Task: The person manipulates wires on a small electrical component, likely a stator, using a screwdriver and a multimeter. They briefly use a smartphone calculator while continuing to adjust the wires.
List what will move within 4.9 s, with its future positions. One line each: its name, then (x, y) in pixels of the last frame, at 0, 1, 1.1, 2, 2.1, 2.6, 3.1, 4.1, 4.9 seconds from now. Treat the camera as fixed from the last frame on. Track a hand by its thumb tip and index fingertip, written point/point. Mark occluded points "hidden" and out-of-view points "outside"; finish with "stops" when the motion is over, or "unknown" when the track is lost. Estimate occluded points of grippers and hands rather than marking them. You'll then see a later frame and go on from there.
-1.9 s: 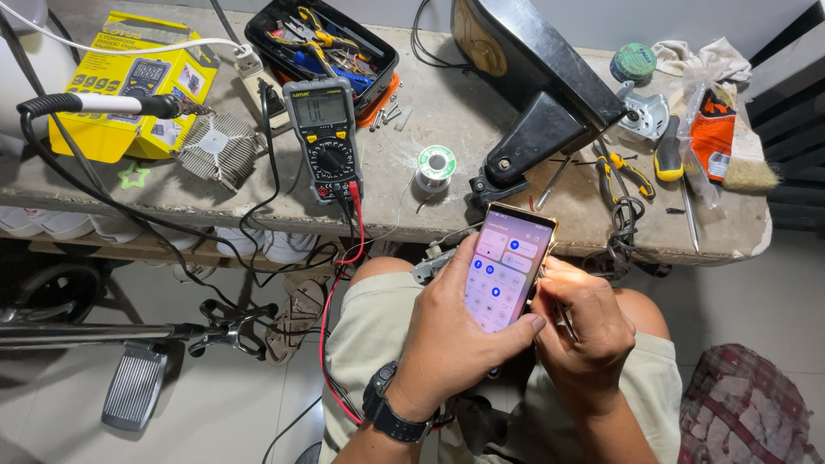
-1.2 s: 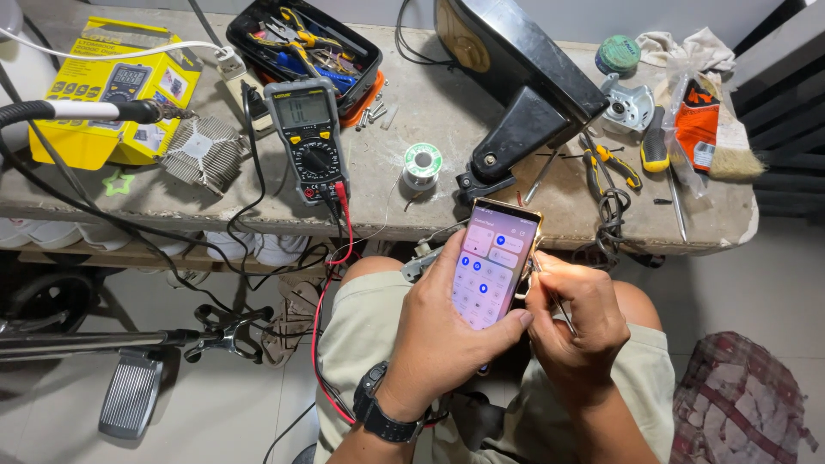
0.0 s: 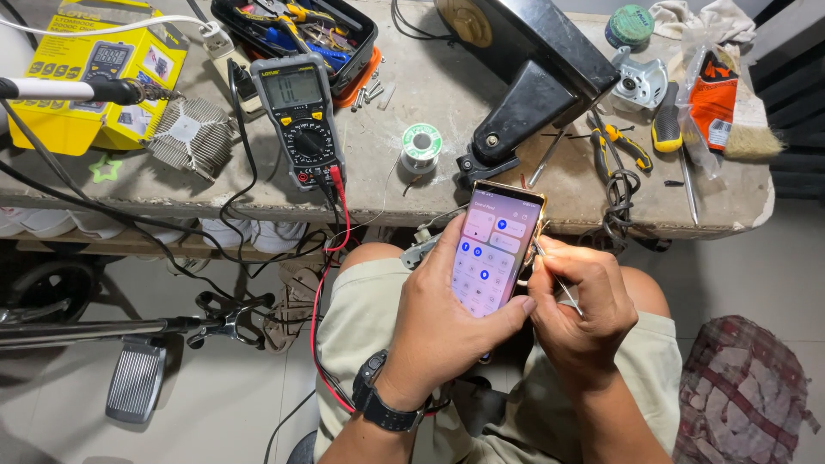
smartphone with gold edges: (492, 250) (497, 251) (497, 250) (479, 246) (475, 245) (472, 245) (471, 246) (492, 250) (510, 235)
metal tweezers: (561, 284) (560, 287) (559, 287) (562, 279) (562, 279) (553, 266) (550, 265) (574, 273) (598, 267)
left hand: (526, 301)/(477, 213) (530, 302)/(476, 212) (531, 303)/(478, 213) (520, 295)/(475, 214) (515, 292)/(470, 212) (512, 293)/(470, 217) (512, 294)/(468, 215) (529, 304)/(479, 208) (548, 284)/(477, 195)
right hand: (551, 257)/(549, 263) (552, 261)/(547, 267) (550, 262)/(546, 265) (548, 257)/(553, 261) (542, 254)/(549, 258) (541, 244)/(544, 248) (541, 246)/(543, 251) (561, 256)/(579, 257) (576, 249)/(590, 263)

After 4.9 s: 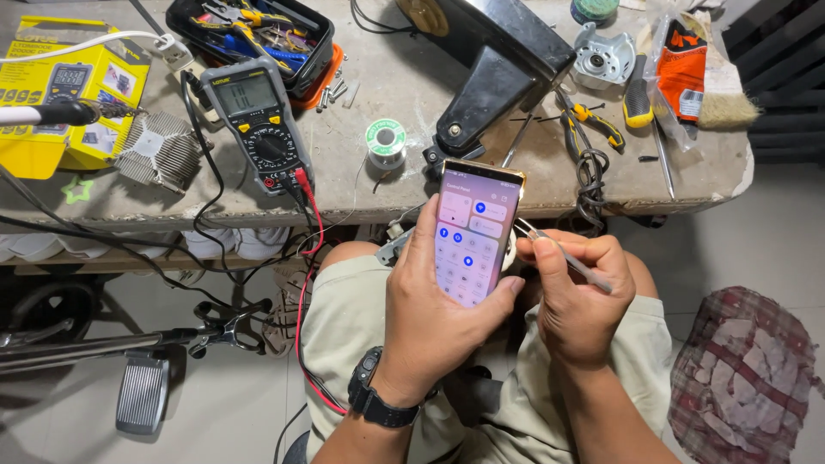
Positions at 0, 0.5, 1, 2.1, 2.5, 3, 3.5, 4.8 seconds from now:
smartphone with gold edges: (472, 235) (473, 232) (465, 232) (438, 232) (435, 232) (433, 232) (434, 233) (445, 236)
left hand: (514, 282)/(437, 196) (515, 277)/(439, 192) (510, 273)/(441, 191) (480, 272)/(412, 194) (475, 272)/(407, 193) (474, 272)/(406, 193) (474, 271)/(405, 194) (490, 281)/(414, 192)
right hand: (545, 242)/(560, 256) (528, 240)/(550, 248) (532, 239)/(553, 248) (527, 234)/(557, 239) (532, 236)/(557, 238) (533, 236)/(559, 237) (531, 238)/(552, 238) (563, 243)/(563, 247)

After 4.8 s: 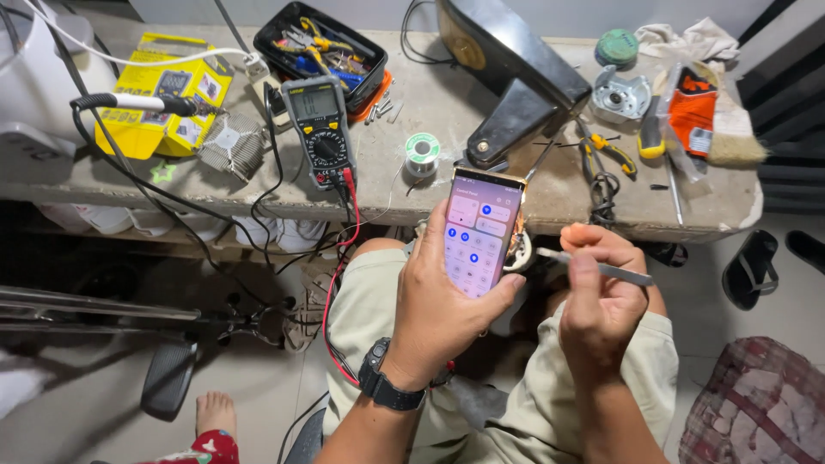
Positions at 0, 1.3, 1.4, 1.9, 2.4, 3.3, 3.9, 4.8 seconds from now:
smartphone with gold edges: (478, 237) (535, 291) (534, 291) (502, 284) (518, 291) (514, 310) (558, 258) (622, 195)
metal tweezers: (599, 267) (597, 299) (593, 301) (561, 339) (572, 317) (605, 304) (580, 301) (643, 224)
left hand: (515, 280)/(454, 198) (519, 279)/(521, 251) (544, 295)/(520, 251) (532, 281)/(516, 274) (563, 308)/(520, 253) (521, 282)/(545, 277) (575, 276)/(577, 228) (591, 337)/(584, 272)
right hand: (583, 254)/(583, 257) (579, 298)/(562, 270) (574, 301)/(557, 267) (539, 327)/(518, 321) (554, 315)/(527, 310) (575, 287)/(561, 268) (537, 319)/(574, 247) (578, 232)/(641, 180)

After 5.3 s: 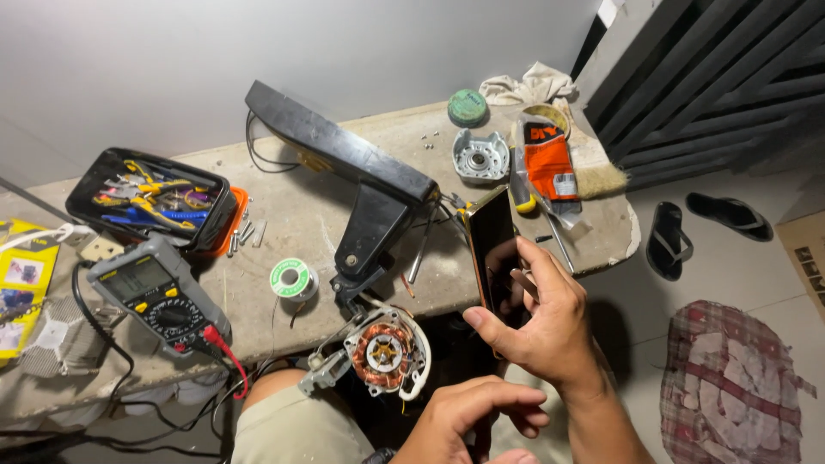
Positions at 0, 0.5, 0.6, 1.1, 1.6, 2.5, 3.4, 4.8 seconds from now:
smartphone with gold edges: (498, 262) (442, 325) (420, 338) (347, 395) outside outside hidden hidden
metal tweezers: (525, 284) (477, 341) (461, 354) (382, 423) (384, 444) outside hidden (446, 254)
left hand: (536, 457)/(544, 397) (427, 386)/(418, 403) (412, 395)/(387, 354) (358, 393)/(354, 341) outside outside outside (350, 285)/(353, 279)
right hand: (470, 308)/(494, 264) (432, 383)/(449, 298) (419, 396)/(428, 312) outside/(362, 359) (372, 463)/(350, 423) outside outside (431, 270)/(442, 246)

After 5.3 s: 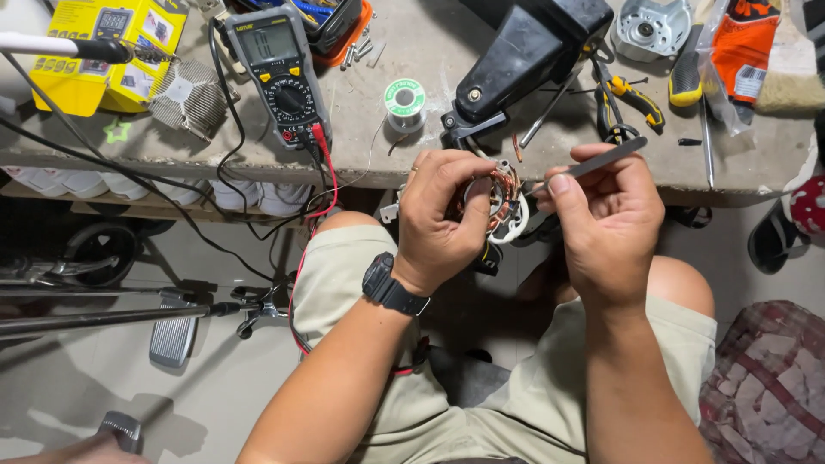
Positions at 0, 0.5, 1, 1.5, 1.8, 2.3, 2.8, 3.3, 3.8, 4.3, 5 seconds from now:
metal tweezers: (589, 164) (575, 153) (575, 133) (571, 132) (609, 155) (567, 182) (550, 175) (595, 171) (581, 178) stops
left hand: (484, 178)/(496, 164) (486, 176)/(498, 164) (504, 187)/(509, 164) (499, 176)/(502, 177) (496, 176)/(501, 180) (497, 176)/(494, 158) (498, 173)/(489, 142) (491, 169)/(490, 145) (509, 177)/(515, 159) (510, 175)/(509, 170) (503, 181)/(502, 186)
right hand: (560, 174)/(578, 154) (543, 166)/(557, 142) (540, 153)/(553, 125) (540, 154)/(552, 120) (588, 183)/(586, 161) (527, 171)/(521, 160) (517, 162)/(515, 164) (561, 159)/(556, 167) (548, 177)/(536, 169) (542, 176)/(529, 166) (536, 176)/(533, 172)

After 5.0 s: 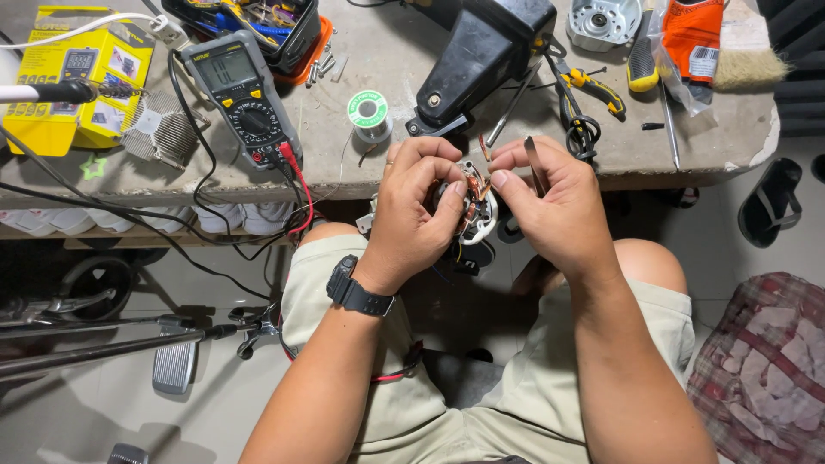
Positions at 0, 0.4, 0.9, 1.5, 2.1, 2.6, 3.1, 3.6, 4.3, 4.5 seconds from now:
metal tweezers: (536, 168) (536, 168) (535, 168) (523, 187) (525, 180) (515, 181) (516, 170) (564, 152) (549, 204) (517, 206)
left hand: (463, 180)/(462, 185) (460, 180)/(461, 186) (466, 177)/(462, 186) (447, 172)/(459, 176) (472, 192)/(471, 188) stops
right hand: (498, 172)/(494, 169) (499, 173)/(494, 169) (501, 175)/(496, 161) (483, 182)/(479, 175) (491, 180)/(480, 168) (488, 177)/(481, 175) (493, 175)/(484, 186) (572, 139)/(547, 149) (525, 197)/(523, 186) (499, 197)/(494, 187)

